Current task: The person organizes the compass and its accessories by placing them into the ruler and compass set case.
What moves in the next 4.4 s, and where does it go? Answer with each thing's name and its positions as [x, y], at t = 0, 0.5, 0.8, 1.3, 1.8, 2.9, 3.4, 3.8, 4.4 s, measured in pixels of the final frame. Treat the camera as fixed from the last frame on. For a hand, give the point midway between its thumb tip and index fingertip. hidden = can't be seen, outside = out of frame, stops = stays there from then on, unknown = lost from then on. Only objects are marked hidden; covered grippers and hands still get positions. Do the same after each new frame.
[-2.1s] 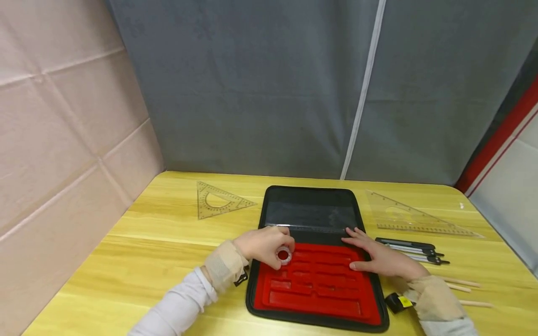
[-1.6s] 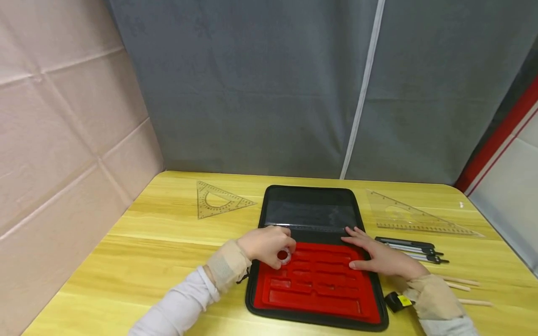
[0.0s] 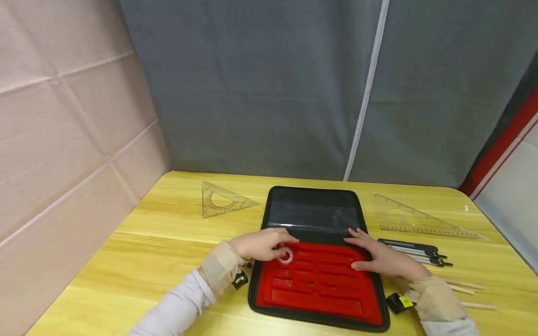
small black pencil sharpener: hidden [242, 247] [243, 243] [257, 243] [283, 264] [286, 272] stops
left hand: [292, 250] [254, 240] [245, 248] [259, 248] [285, 267] [283, 273] [286, 271] [260, 248] [243, 259]

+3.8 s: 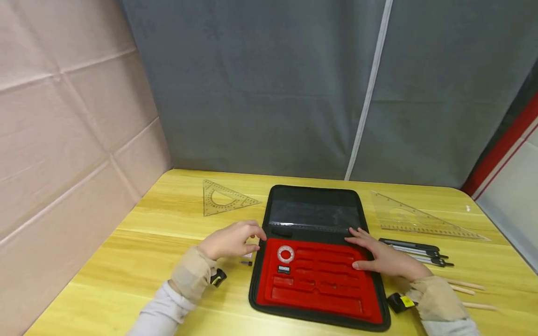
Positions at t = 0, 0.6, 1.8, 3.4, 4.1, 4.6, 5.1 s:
white eraser: [247, 255] [244, 253] [280, 268] [287, 279] stops
left hand: [261, 247] [244, 258] [280, 272] [286, 283] stops

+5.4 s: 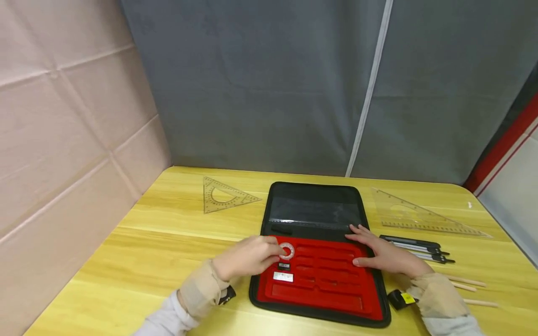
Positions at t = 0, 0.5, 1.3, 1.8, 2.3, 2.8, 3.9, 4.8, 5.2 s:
small lead tube with black cap: hidden [247, 260] [264, 256] [301, 272] [309, 278] stops
left hand: [280, 262] [249, 263] [263, 260] [300, 280] [308, 284] [309, 281] [299, 258] [278, 241] [278, 241]

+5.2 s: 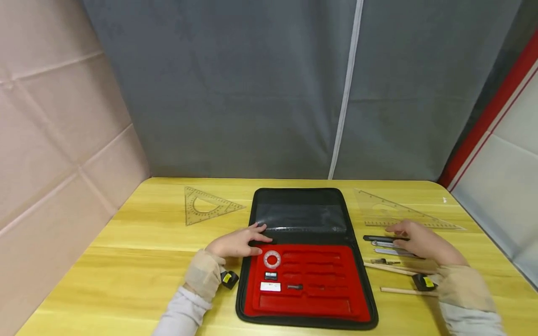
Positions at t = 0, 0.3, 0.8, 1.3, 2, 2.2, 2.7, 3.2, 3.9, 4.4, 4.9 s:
black utility knife: [390, 239] [392, 240] [393, 238] [391, 227] [350, 231] [335, 234] [313, 247] [309, 253] [309, 255] [305, 254] [305, 254]
right hand: [391, 239] [399, 244] [400, 244] [399, 232] [355, 236] [340, 239] [320, 252] [316, 260] [320, 259] [311, 258] [306, 255]

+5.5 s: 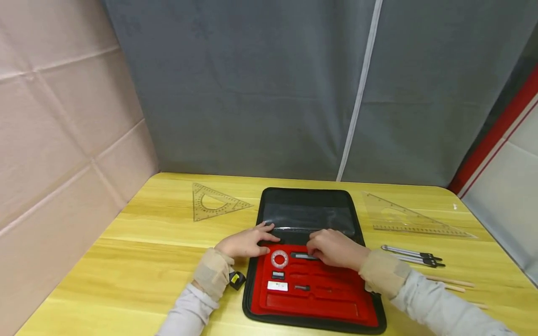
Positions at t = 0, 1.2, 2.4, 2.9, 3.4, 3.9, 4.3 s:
right hand: [313, 258] [305, 254] [310, 254] [372, 243] [406, 251] stops

